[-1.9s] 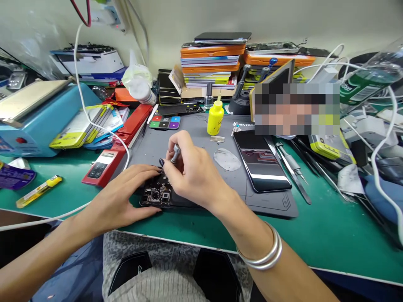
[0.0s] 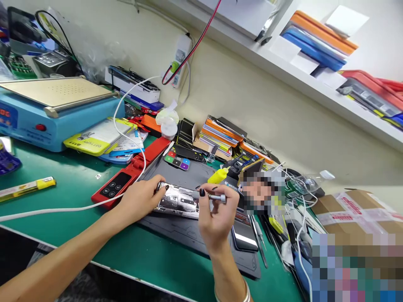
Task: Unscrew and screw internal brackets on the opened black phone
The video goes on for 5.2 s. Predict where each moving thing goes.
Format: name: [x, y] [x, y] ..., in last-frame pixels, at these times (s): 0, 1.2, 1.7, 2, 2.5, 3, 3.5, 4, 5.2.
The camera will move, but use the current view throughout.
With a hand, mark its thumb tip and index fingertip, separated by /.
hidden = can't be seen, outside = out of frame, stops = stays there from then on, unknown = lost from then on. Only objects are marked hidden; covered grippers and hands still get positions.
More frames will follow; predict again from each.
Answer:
gray precision screwdriver: [203, 195] [193, 205] [188, 204] [191, 204] [198, 196] [189, 193] [192, 192] stops
opened black phone: [181, 203] [171, 225] stops
left hand: [169, 191]/[164, 183] [157, 232]/[162, 212] [156, 229]/[161, 211] [156, 229]/[161, 213] [165, 236]/[170, 206] [159, 235]/[161, 196] [161, 232]/[160, 200] [164, 229]/[169, 192] [171, 182]/[169, 189]
right hand: [193, 190]/[196, 182] [184, 204]/[187, 203] [180, 201]/[183, 199] [182, 200]/[185, 199] [190, 192]/[193, 191] [185, 196]/[184, 192] [187, 200]/[185, 188] [191, 205]/[190, 187] [188, 193]/[192, 190]

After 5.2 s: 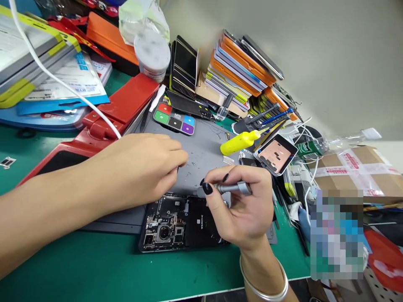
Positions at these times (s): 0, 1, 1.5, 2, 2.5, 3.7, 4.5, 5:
gray precision screwdriver: [227, 187] [214, 193] [212, 193] [214, 189] [214, 192] [209, 192] [236, 191] [207, 199]
black bracket with charging coil sheet: [199, 221] [199, 221] [199, 221] [199, 221] [199, 221] [199, 221] [199, 221] [201, 234]
left hand: [173, 163]/[172, 172] [166, 166]/[169, 175] [169, 163]/[171, 165] [165, 163]/[167, 166] [167, 161]/[165, 165] [163, 157]/[163, 161] unknown
right hand: [209, 184]/[224, 186] [178, 170]/[208, 199] [203, 196]/[206, 194] [210, 201]/[216, 189] [199, 182]/[218, 191] [198, 184]/[211, 192] [229, 197]/[222, 196] [191, 209]/[195, 217]

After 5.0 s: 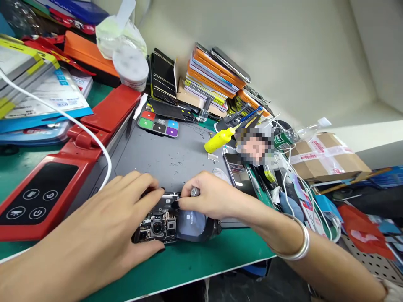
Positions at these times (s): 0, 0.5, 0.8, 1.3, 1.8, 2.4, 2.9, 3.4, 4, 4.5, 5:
gray precision screwdriver: [195, 192] [200, 193] [208, 187] [245, 225] [237, 220] [192, 211] hidden hidden hidden hidden [186, 206]
black bracket with charging coil sheet: [191, 222] [192, 221] [195, 226] [156, 208] [150, 208] [144, 209] [145, 209] [146, 208] [141, 204] [146, 204] [151, 203]
opened black phone: [175, 219] [175, 218] [176, 220] [190, 220] [184, 220] [178, 220] [178, 220] [179, 220] [177, 221] [178, 224] [178, 227]
left hand: [152, 228]/[159, 207] [159, 226]/[166, 202] [177, 233]/[178, 208] [159, 205]/[145, 216] unknown
right hand: [181, 203]/[185, 209] [185, 206]/[189, 211] [183, 199]/[192, 209] [253, 172]/[228, 199] [231, 223]/[237, 220] [193, 211]/[191, 210] [183, 203]/[185, 211] [184, 203]/[183, 211] [185, 203]/[181, 207] [177, 203]/[178, 205] [177, 211]/[174, 192]

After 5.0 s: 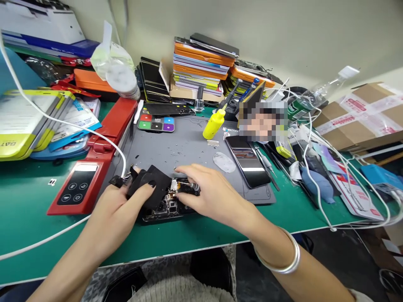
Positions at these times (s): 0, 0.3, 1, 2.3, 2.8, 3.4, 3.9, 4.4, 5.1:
gray precision screwdriver: [188, 188] [190, 186] [193, 181] [178, 165] [180, 167] [179, 166] [180, 169] [182, 169] [177, 168]
black bracket with charging coil sheet: [151, 185] [163, 194] [161, 198] [194, 201] [196, 200] [195, 200] [195, 202] [192, 203] [193, 198]
opened black phone: [174, 201] [176, 200] [162, 192] [178, 201] [178, 199] [177, 198] [177, 200] [175, 198] [174, 196]
left hand: [154, 179]/[152, 198] [161, 209]/[159, 175] [145, 196]/[155, 181] [155, 212]/[151, 181] [155, 211]/[150, 181] [154, 209]/[149, 180] [152, 210]/[148, 180] [150, 208]/[148, 177] [152, 207]/[147, 176]
right hand: [179, 193]/[176, 178] [181, 187]/[171, 181] [178, 184]/[169, 181] [170, 184]/[175, 181] [168, 187]/[175, 181] [169, 188]/[175, 182] [170, 184]/[176, 183] [173, 183]/[177, 184] [169, 180]/[170, 184]

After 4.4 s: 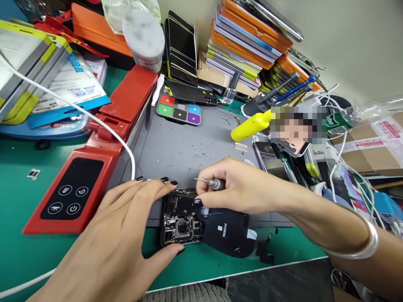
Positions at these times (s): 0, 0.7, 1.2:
gray precision screwdriver: [214, 183] [205, 178] [267, 204]
black bracket with charging coil sheet: [225, 232] [224, 223] [223, 228]
opened black phone: [201, 218] [201, 217] [205, 208]
left hand: [168, 225]/[167, 185] [171, 226]/[166, 184] [175, 219]/[174, 180]
right hand: [200, 199]/[208, 204] [193, 192]/[198, 200] [273, 208]/[229, 179]

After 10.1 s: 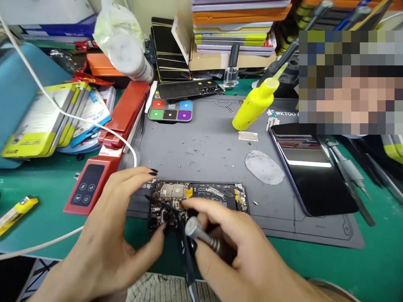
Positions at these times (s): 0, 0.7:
black bracket with charging coil sheet: [183, 239] [99, 250]
opened black phone: [197, 201] [188, 208]
left hand: [154, 217]/[156, 177] [160, 213]/[161, 187]

